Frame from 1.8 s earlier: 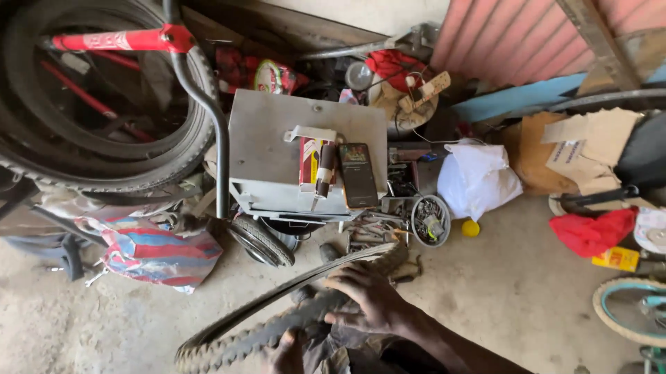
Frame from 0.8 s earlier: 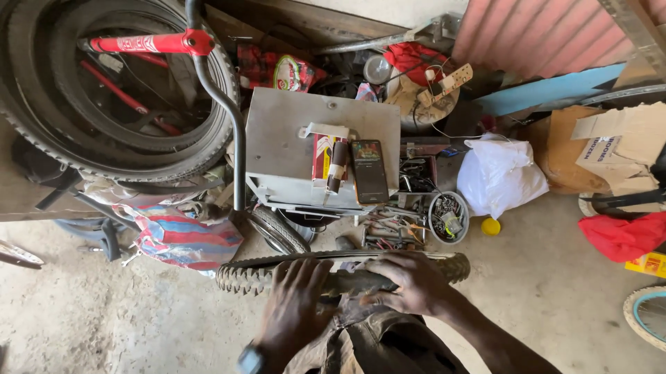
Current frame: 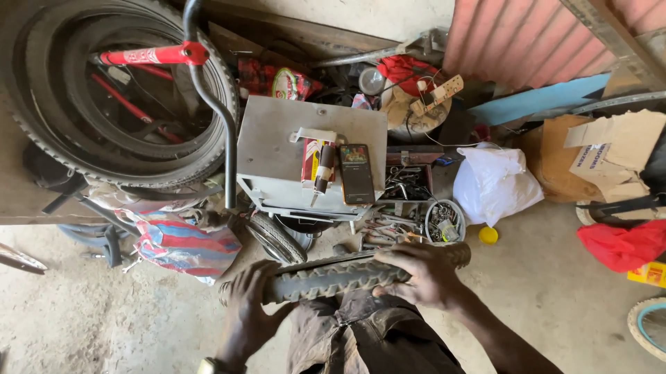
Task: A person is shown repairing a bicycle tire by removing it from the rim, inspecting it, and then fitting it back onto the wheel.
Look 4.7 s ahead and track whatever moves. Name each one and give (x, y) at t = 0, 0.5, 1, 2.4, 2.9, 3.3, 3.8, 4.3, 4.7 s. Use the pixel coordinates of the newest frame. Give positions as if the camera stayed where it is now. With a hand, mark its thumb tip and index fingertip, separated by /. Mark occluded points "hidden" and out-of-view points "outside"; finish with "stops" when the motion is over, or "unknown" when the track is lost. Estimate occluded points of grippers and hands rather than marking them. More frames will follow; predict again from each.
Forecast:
knobby black bicycle tire: (341, 277) (277, 306) outside outside outside outside outside outside outside
left hand: (301, 302)/(280, 267) (218, 355)/(215, 347) outside outside outside outside outside outside outside
right hand: (379, 290)/(378, 253) (302, 324)/(302, 282) outside unknown

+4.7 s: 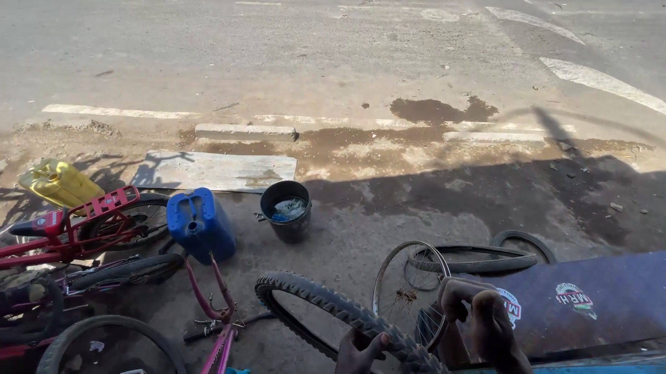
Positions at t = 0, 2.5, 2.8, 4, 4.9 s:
knobby black bicycle tire: (349, 320) (449, 327) (418, 268) (404, 235) (398, 226)
rusty spoked wheel rim: (410, 296) (378, 278) (368, 266) (375, 256) (381, 261)
left hand: (389, 336)/(381, 336) (382, 258)/(379, 252) (367, 241)/(374, 249) (378, 225)/(381, 234) (391, 238)/(393, 251)
right hand: (493, 299)/(453, 326) (443, 355)/(461, 362) (418, 273)/(433, 289) (413, 240)/(413, 251) (397, 230)/(399, 246)

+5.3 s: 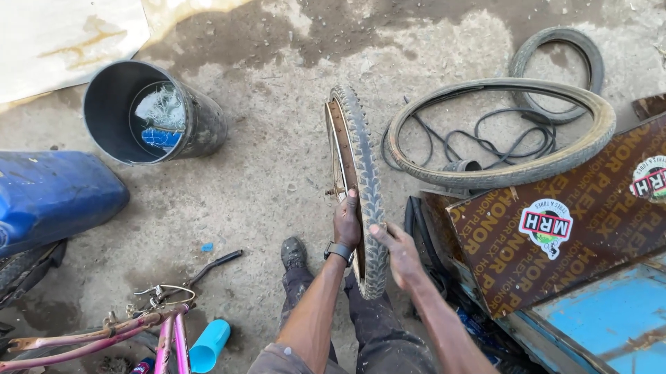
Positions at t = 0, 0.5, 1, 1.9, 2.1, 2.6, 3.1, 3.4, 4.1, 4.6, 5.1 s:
knobby black bicycle tire: (364, 192) (367, 181) (312, 207) (318, 214) (312, 221) (294, 226) (290, 221) (285, 233) (286, 234) (290, 222) (257, 234)
rusty spoked wheel rim: (342, 185) (343, 175) (306, 217) (317, 229) (309, 234) (297, 240) (293, 236) (287, 244) (286, 245) (293, 235) (266, 246)
left hand: (352, 192)/(367, 204) (352, 189)/(362, 188) (315, 220)/(303, 202) (293, 206)/(275, 190) (278, 209)/(269, 195) (258, 233)/(245, 210) (247, 233)/(236, 211) (248, 220)/(240, 213) (231, 238)/(219, 211) (233, 229)/(217, 206) (290, 232)/(271, 215)
right hand: (376, 229)/(380, 224) (365, 237)/(378, 216) (320, 233)/(331, 215) (327, 208)/(333, 194) (323, 212)/(327, 200) (313, 229)/(318, 197) (342, 216)/(352, 192) (291, 242)/(280, 199) (280, 238)/(280, 205) (350, 224)/(362, 188) (326, 235)/(331, 202)

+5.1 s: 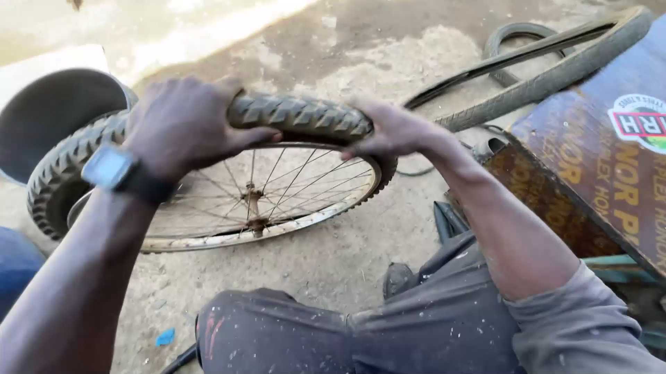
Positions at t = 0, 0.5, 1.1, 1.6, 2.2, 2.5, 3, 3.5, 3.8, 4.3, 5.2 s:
knobby black bicycle tire: (219, 168) (201, 172) (176, 167) (155, 173) (112, 237) (102, 270) (106, 254) (128, 222) (148, 204) (159, 216) (182, 283)
rusty spoked wheel rim: (239, 195) (226, 197) (186, 196) (171, 203) (147, 263) (134, 284) (108, 275) (124, 254) (150, 227) (161, 236) (201, 260)
left hand: (278, 138)/(240, 118) (195, 158)/(166, 111) (209, 150)/(165, 91) (200, 150)/(131, 100) (90, 270)/(104, 227) (46, 304)/(78, 277) (86, 279)/(110, 242) (133, 243)/(134, 209) (187, 200)/(186, 181) (237, 222)/(220, 205) (169, 256)/(194, 236)
right hand: (343, 160)/(338, 117) (317, 174)/(304, 109) (286, 183)/(281, 142) (289, 188)/(283, 156) (284, 268)/(258, 233) (251, 306)/(233, 275) (228, 220)/(260, 245) (264, 205)/(269, 224) (283, 172)/(278, 183) (275, 200)/(280, 208) outside/(301, 334)

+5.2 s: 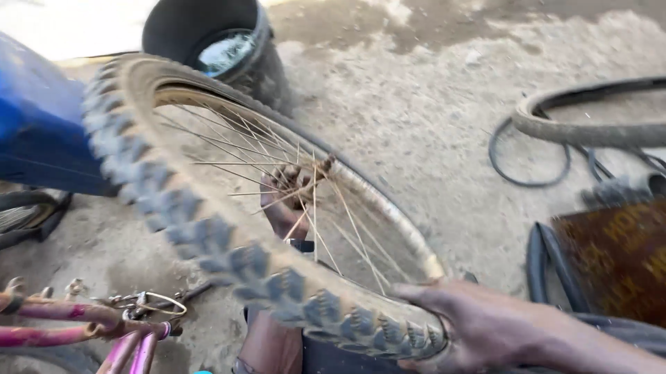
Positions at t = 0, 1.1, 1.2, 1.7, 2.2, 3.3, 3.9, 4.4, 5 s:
knobby black bicycle tire: (268, 208) (397, 192) (397, 193) (393, 195) (388, 187) (385, 188) (387, 189) (394, 195) (399, 181)
rusty spoked wheel rim: (291, 192) (394, 183) (394, 186) (393, 190) (391, 186) (389, 188) (390, 189) (394, 191) (413, 173)
left hand: (258, 178)/(283, 166) (448, 364)/(448, 372) (463, 347)/(477, 334) (304, 180)/(284, 173) (299, 212)/(294, 207) (306, 202)/(281, 196) (307, 203)/(283, 200) (309, 200)/(285, 196) (324, 146)/(317, 158)
right hand: (404, 370)/(377, 309) (453, 272)/(438, 261) (462, 283)/(439, 263) (502, 217)/(517, 208) (489, 242)/(494, 244) (490, 246)/(498, 245) (491, 237)/(501, 238) (432, 250)/(426, 232) (374, 297)/(372, 224)

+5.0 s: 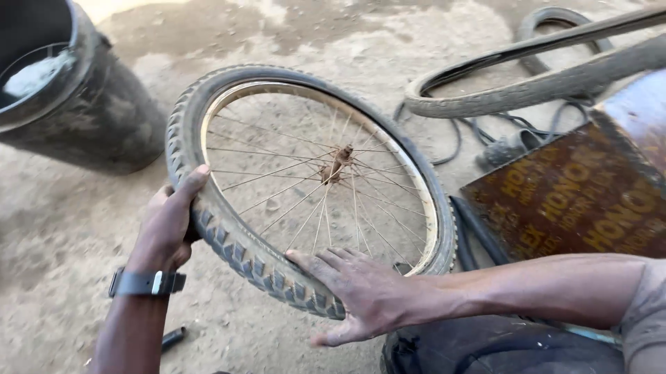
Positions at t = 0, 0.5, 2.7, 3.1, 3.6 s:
knobby black bicycle tire: (310, 190) (305, 121) hidden hidden hidden
rusty spoked wheel rim: (325, 177) (289, 82) hidden hidden hidden
left hand: (205, 167)/(203, 184) (239, 125)/(272, 100) unknown
right hand: (313, 345)/(290, 250) (319, 175)/(289, 80) unknown

